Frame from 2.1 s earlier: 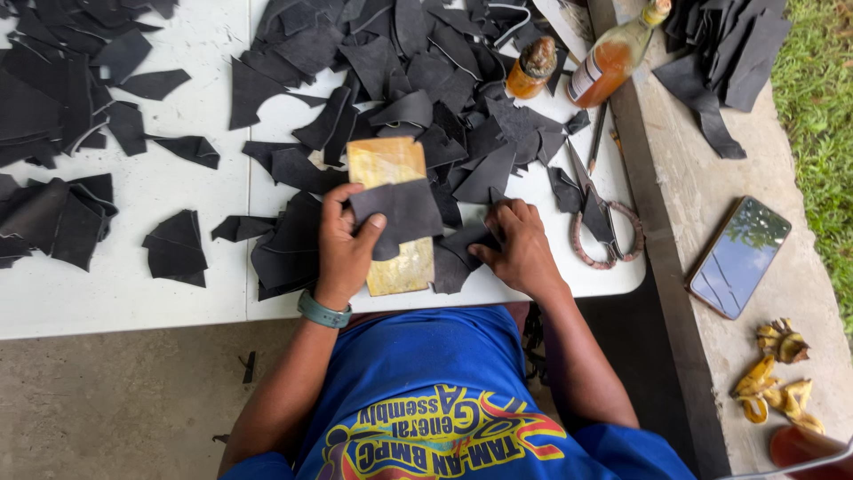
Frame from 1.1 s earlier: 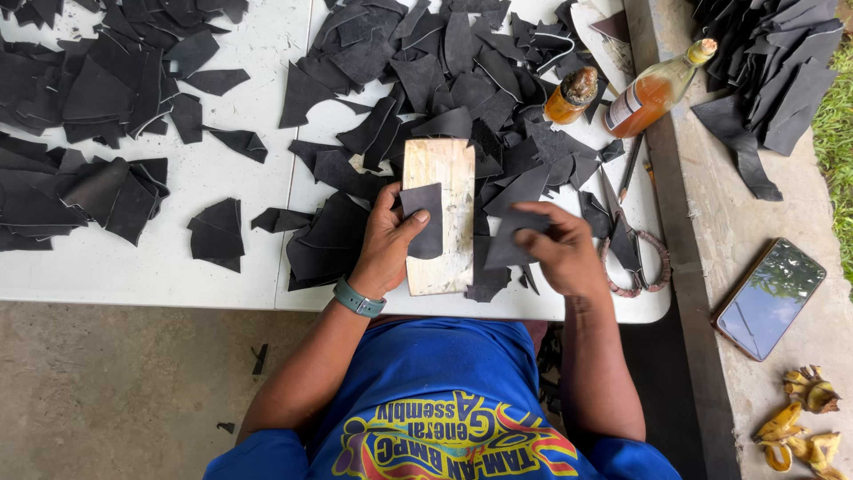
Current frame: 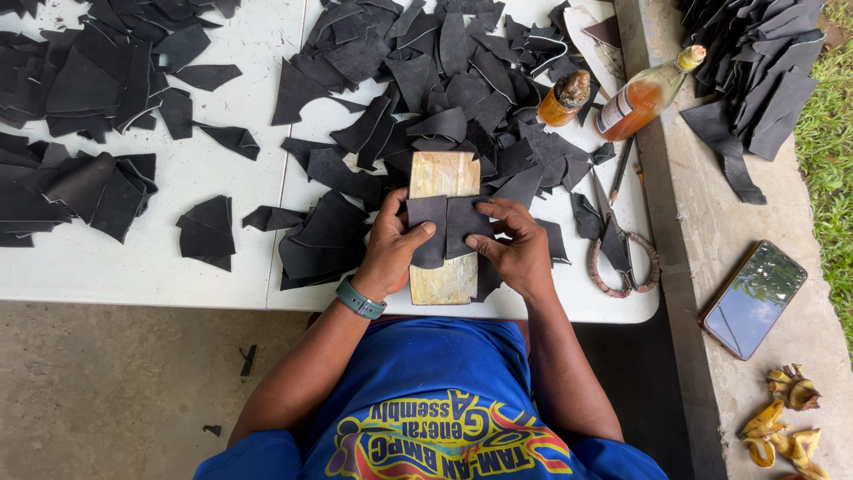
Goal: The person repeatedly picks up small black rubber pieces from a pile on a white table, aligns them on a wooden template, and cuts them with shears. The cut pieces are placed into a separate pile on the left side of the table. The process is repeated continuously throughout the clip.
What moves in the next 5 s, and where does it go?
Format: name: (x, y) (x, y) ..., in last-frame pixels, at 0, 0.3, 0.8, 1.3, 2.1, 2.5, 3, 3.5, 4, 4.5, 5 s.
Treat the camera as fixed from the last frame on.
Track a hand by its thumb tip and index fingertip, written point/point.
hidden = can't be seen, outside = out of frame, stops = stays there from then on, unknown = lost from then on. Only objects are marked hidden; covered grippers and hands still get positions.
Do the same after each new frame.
black rubber piece with rounded corner: (426, 231) (435, 234) (433, 237) (440, 226) (448, 231) (449, 226) (466, 212) (286, 214) (223, 226) (232, 226) (227, 235)
small black rubber piece: (468, 225) (473, 229) (476, 232) (470, 229) (470, 228) (469, 219) (471, 214) (288, 217) (225, 229) (234, 228) hidden
left hand: (432, 225)/(423, 192) (439, 230)/(430, 195) (421, 216)/(428, 194) (437, 209)/(432, 186) (461, 227)/(459, 198) (452, 208)/(456, 199) (458, 213)/(443, 184) (285, 208)/(281, 193) (214, 218)/(201, 200) (239, 223)/(211, 193) (298, 200)/(296, 192)
right hand: (466, 242)/(476, 208) (458, 243)/(478, 204) (453, 245)/(496, 187) (475, 222)/(483, 211) (478, 214)/(494, 180) (477, 217)/(474, 197) (478, 215)/(489, 185) (485, 217)/(508, 181) (486, 220)/(509, 184) (490, 220)/(511, 187) (491, 220)/(507, 193)

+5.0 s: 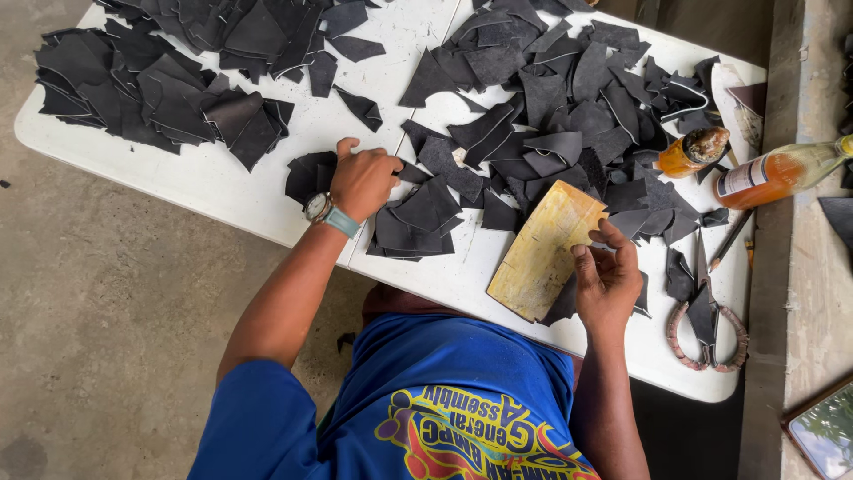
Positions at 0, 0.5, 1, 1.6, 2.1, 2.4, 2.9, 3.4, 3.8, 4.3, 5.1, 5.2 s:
yellowish rectangular template board: (545, 252) (545, 252) (538, 250) (561, 250) (561, 248) (560, 250) (572, 258) (519, 224) (507, 221) (513, 221) (516, 232) (527, 241)
black rubber piece with slanted edge: (426, 207) (428, 210) (496, 240) (535, 247) (542, 242) (544, 245) (554, 253) (504, 216) (493, 218) (497, 223) (500, 228) (511, 236)
small four-sided black rubber piece: (627, 282) (627, 282) (627, 282) (627, 282) (627, 282) (627, 282) (627, 282) (627, 282) (627, 282) (627, 282) (579, 266) (566, 264)
left hand: (396, 182)/(397, 175) (432, 201)/(426, 187) (489, 225)/(500, 214) (531, 228)/(524, 221) (539, 218)/(531, 219) (542, 220)/(532, 222) (559, 256)/(563, 225) (510, 236)/(517, 208) (498, 251)/(510, 208) (504, 235)/(512, 214) (506, 232)/(515, 214) (518, 241)/(527, 222)
right hand: (578, 248)/(601, 226) (573, 253)/(591, 231) (557, 256)/(590, 235) (588, 251)/(592, 241) (588, 246)/(593, 234) (587, 250)/(592, 239) (571, 255)/(595, 237) (717, 258)/(724, 251) (719, 282)/(730, 276) (583, 286)/(604, 280) (589, 273)/(601, 267) (585, 268)/(594, 260)

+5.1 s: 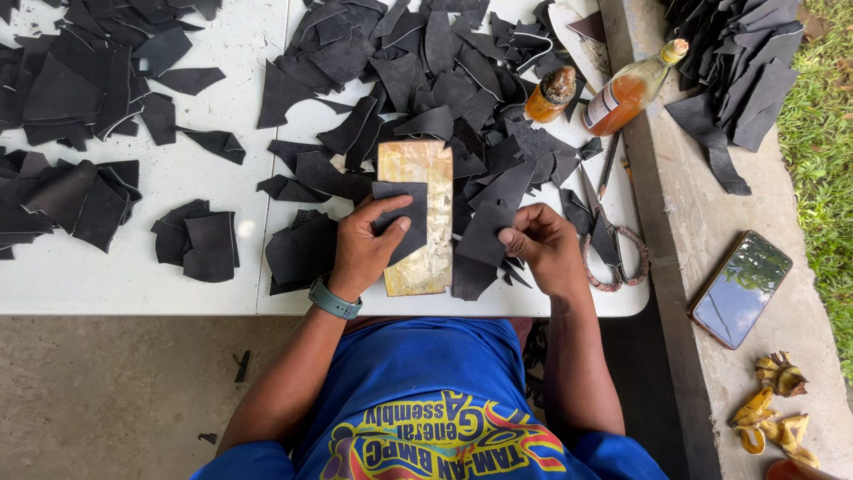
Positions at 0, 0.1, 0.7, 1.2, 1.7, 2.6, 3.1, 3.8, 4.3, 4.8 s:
yellowish rectangular template board: (416, 219) (430, 224) (444, 233) (444, 234) (439, 242) stops
black rubber piece with slanted edge: (400, 219) (414, 224) (428, 230) (429, 231) (426, 234) (444, 242) (439, 232) (215, 239) (235, 237) (226, 253)
small four-sided black rubber piece: (486, 233) (475, 234) (476, 229) (475, 230) (468, 231) (463, 240) (440, 235) (207, 245) (230, 241) hidden
left hand: (408, 221)/(410, 201) (422, 226)/(425, 205) (435, 235)/(439, 213) (433, 234)/(418, 181) (429, 235)/(416, 202) (451, 237)/(448, 215) (445, 220)/(433, 210) (225, 228)/(203, 200) (245, 236)/(222, 203) (301, 249)/(283, 238)
right hand: (499, 237)/(508, 227) (495, 233)/(501, 222) (490, 224)/(492, 211) (488, 226)/(490, 213) (476, 223)/(481, 217) (469, 227)/(464, 216) (461, 236)/(458, 206) (515, 221)/(522, 194) (495, 229)/(495, 210) (444, 244)/(482, 220)

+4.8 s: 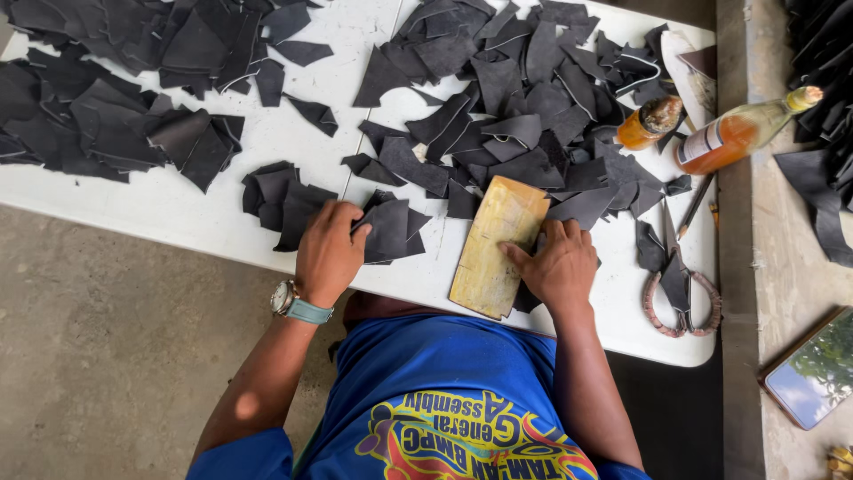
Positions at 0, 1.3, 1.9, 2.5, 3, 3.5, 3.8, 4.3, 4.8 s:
yellowish rectangular template board: (498, 247) (521, 238) (523, 235) (526, 234) (534, 232) (529, 232) (532, 235) (530, 236) (461, 199)
broad tapered black rubber piece: (385, 228) (510, 236) (520, 237) (515, 236) (514, 228) (514, 228) (516, 230) (513, 233) (445, 199)
left hand: (370, 226)/(357, 213) (498, 229)/(483, 212) (492, 239)/(490, 226) (490, 226)/(493, 224) (501, 222)/(489, 216) (494, 220)/(486, 221) (490, 215)/(485, 178) (496, 248)/(513, 214) (454, 220)/(463, 195)
right hand: (505, 248)/(547, 232) (553, 226)/(547, 212) (538, 237)/(545, 209) (552, 229)/(542, 209) (574, 225)/(551, 214) (565, 224)/(548, 205) (539, 231)/(545, 208) (535, 233)/(540, 209) (649, 221)/(661, 201)

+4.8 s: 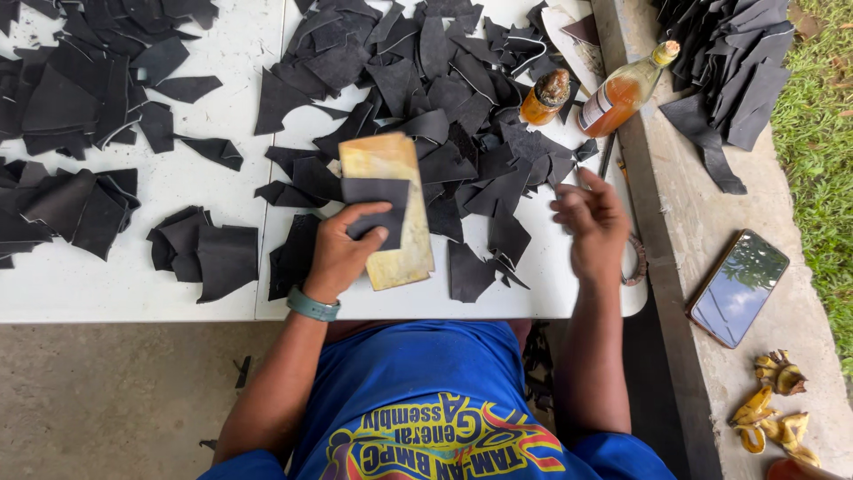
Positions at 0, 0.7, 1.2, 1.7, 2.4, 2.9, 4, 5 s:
yellowish rectangular template board: (386, 211) (378, 206) (423, 180) (399, 185) (403, 198) (408, 202) (412, 210) (276, 193)
broad tapered black rubber piece: (376, 212) (367, 207) (409, 182) (387, 186) (392, 201) (396, 204) (400, 211) (264, 197)
narrow notched black rubber piece: hidden hidden hidden (492, 180) (441, 210) (439, 206) (443, 214) (559, 261)
left hand: (387, 232)/(390, 205) (386, 231)/(378, 195) (428, 207)/(421, 169) (404, 213)/(398, 174) (407, 226)/(405, 189) (412, 228)/(409, 191) (414, 236)/(412, 201) (289, 221)/(280, 187)
right hand: (571, 196)/(579, 175) (501, 174)/(488, 152) (552, 151)/(544, 136) (510, 197)/(515, 189) (450, 215)/(459, 195) (450, 206)/(460, 201) (458, 223)/(462, 207) (565, 245)/(577, 231)

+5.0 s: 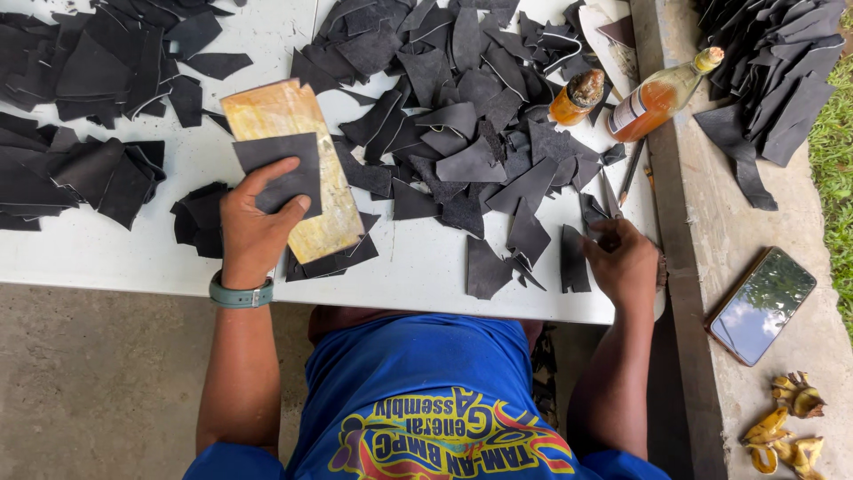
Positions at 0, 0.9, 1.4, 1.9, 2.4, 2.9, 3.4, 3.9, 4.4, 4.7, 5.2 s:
yellowish rectangular template board: (293, 171) (365, 186) (418, 201) (268, 166) (258, 170) (291, 167) (316, 167) (337, 173) (365, 178) (372, 181) (395, 224)
broad tapered black rubber piece: (281, 173) (351, 188) (408, 200) (255, 168) (245, 173) (278, 171) (302, 170) (323, 174) (352, 179) (360, 183) hidden
wedge-shaped black rubber piece: (524, 188) (522, 175) (455, 207) (556, 230) stops
long black rubber strip: (371, 119) (371, 119) (371, 119) (371, 119) (357, 121) (373, 92) (416, 103) (424, 157) (401, 177) (403, 182) hidden
left hand: (305, 200)/(298, 164) (370, 213)/(366, 176) (416, 225)/(419, 188) (285, 193)/(270, 155) (276, 194)/(259, 159) (304, 193)/(292, 157) (329, 194)/(318, 156) (343, 198)/(338, 162) (369, 203)/(366, 167) (370, 208)/(371, 173) (392, 215)/(388, 203)
right hand: (581, 244)/(595, 231) (537, 187)/(548, 182) (472, 211)/(479, 202) (557, 186)/(574, 181) (375, 146)/(365, 110) (412, 115)/(419, 66) (442, 141)/(444, 126) (424, 181)/(423, 159) (407, 208)/(402, 172) (400, 211)/(401, 182) (440, 209)/(441, 191)

